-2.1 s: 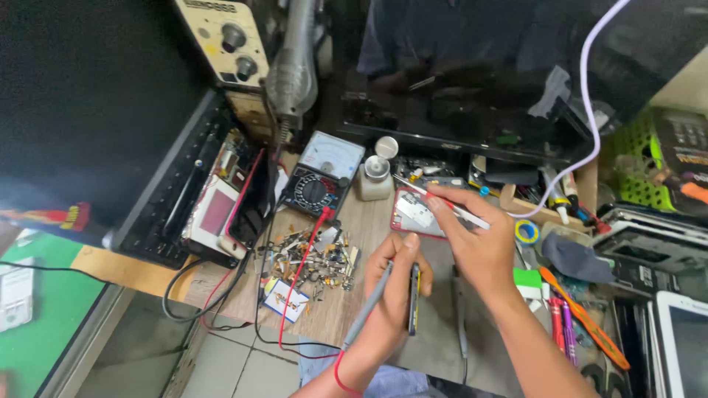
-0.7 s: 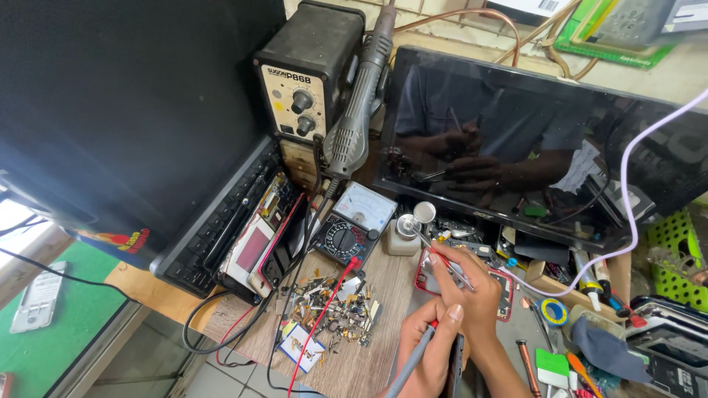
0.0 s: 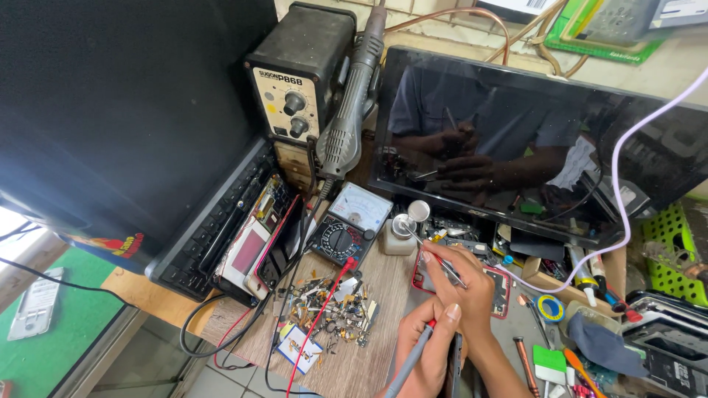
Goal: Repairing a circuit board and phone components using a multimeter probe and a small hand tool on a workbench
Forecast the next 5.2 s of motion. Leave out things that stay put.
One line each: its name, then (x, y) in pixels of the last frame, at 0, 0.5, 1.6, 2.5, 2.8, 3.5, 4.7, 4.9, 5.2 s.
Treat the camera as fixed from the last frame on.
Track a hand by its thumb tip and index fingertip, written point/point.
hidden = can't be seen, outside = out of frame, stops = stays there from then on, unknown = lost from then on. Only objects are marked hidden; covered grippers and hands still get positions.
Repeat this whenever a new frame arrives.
dark opened smartphone: (454, 365) (454, 366) (451, 367) (452, 368) (451, 368) (450, 369) (404, 348) (406, 351) (411, 354)
gray multimeter probe with red lead: (410, 360) (411, 360) (408, 362) (408, 361) (407, 360) (406, 362) (353, 337) (355, 340) (361, 342)
left hand: (456, 308)/(444, 342) (458, 308)/(445, 343) (454, 307)/(447, 343) (455, 307)/(449, 343) (454, 307)/(447, 343) (453, 305)/(446, 343) (402, 274)/(399, 308) (403, 280)/(400, 311) (409, 280)/(406, 313)

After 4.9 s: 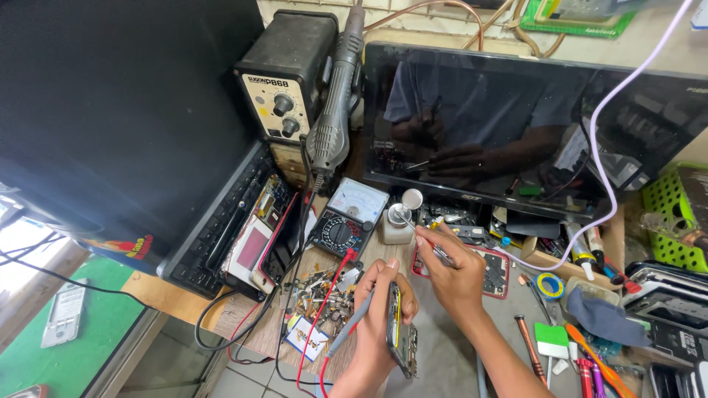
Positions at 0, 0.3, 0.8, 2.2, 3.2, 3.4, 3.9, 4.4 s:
metal tweezers with red grip: (429, 243) (430, 244) (433, 244) (490, 281) (495, 279) (471, 222) (439, 226) (476, 250)
dark opened smartphone: (400, 329) (406, 332) (408, 325) (424, 318) stops
gray multimeter probe with red lead: (352, 322) (358, 324) (364, 324) (385, 325) stops
left hand: (395, 263)/(394, 293) (400, 263)/(400, 294) (405, 261)/(407, 295) (415, 262)/(406, 293) stops
right hand: (423, 242)/(420, 230) (422, 243)/(419, 231) (423, 242)/(423, 230) (483, 283)/(472, 284) (486, 286)/(477, 289) (455, 225)/(453, 214) (426, 226)/(429, 218) (474, 250)/(466, 253)

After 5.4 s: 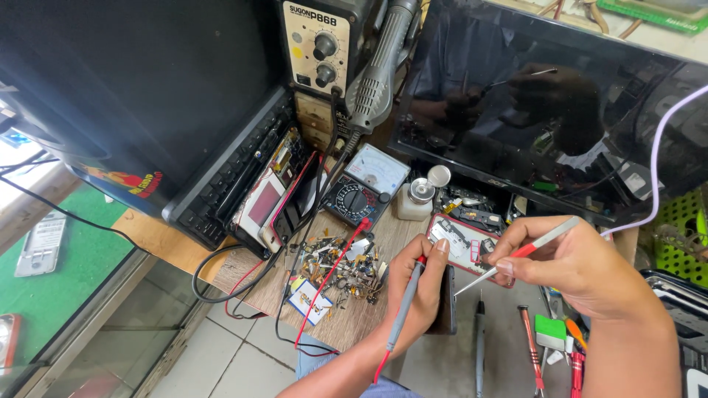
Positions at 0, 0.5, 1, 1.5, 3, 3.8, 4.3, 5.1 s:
metal tweezers with red grip: (517, 255) (525, 268) (471, 199) (472, 204) (518, 260) (495, 200) (470, 202) (521, 265)
right hand: (502, 267)/(497, 263) (503, 280)/(504, 280) (458, 199)/(461, 190) (461, 202)/(458, 195) (499, 276)/(499, 272) (481, 205)/(482, 192) (456, 202)/(457, 194) (508, 277)/(507, 272)

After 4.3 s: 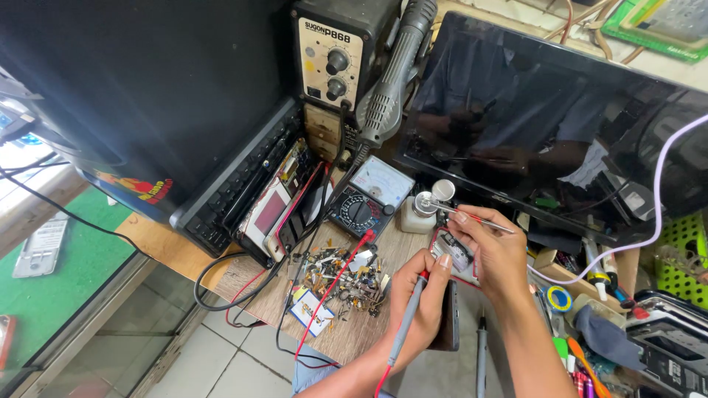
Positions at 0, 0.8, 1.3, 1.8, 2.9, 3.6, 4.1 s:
metal tweezers with red grip: (473, 218) (524, 283) (517, 278) (519, 274) (473, 223) (522, 274) (521, 284)
right hand: (459, 217)/(460, 210) (511, 295)/(510, 290) (504, 291)/(502, 284) (506, 287)/(502, 281) (459, 222)/(460, 214) (517, 280)/(514, 283) (508, 292)/(504, 293)

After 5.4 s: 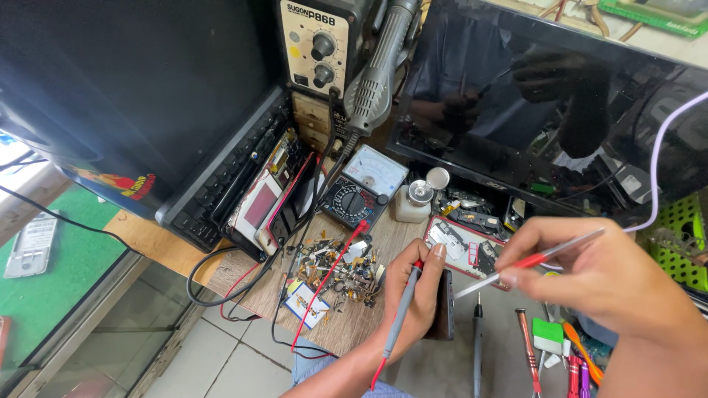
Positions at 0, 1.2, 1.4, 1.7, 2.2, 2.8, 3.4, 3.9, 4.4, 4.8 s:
metal tweezers with red grip: (527, 263) (519, 230) (515, 264) (515, 266) (518, 265) (522, 223) (473, 207) (466, 207) (522, 265) (518, 269)
right hand: (504, 279)/(504, 275) (497, 239)/(490, 245) (504, 270)/(500, 271) (501, 274)/(499, 277) (503, 274)/(500, 275) (510, 230)/(501, 223) (461, 203)/(460, 200) (455, 204)/(453, 201) (514, 272)/(505, 272) (503, 274)/(502, 279)

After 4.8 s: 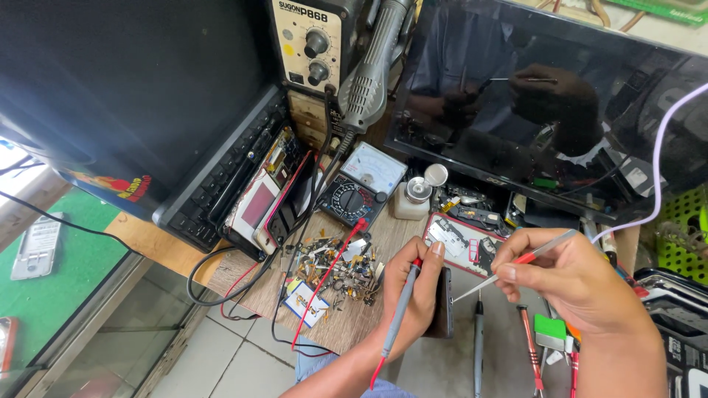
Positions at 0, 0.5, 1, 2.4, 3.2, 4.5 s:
metal tweezers with red grip: (517, 265) (516, 263) (517, 268) (498, 213) (462, 204) (522, 269)
right hand: (501, 270)/(500, 275) (501, 272)/(501, 273) (503, 279)/(501, 273) (484, 217)/(484, 203) (459, 198)/(455, 198) (503, 275)/(502, 280)

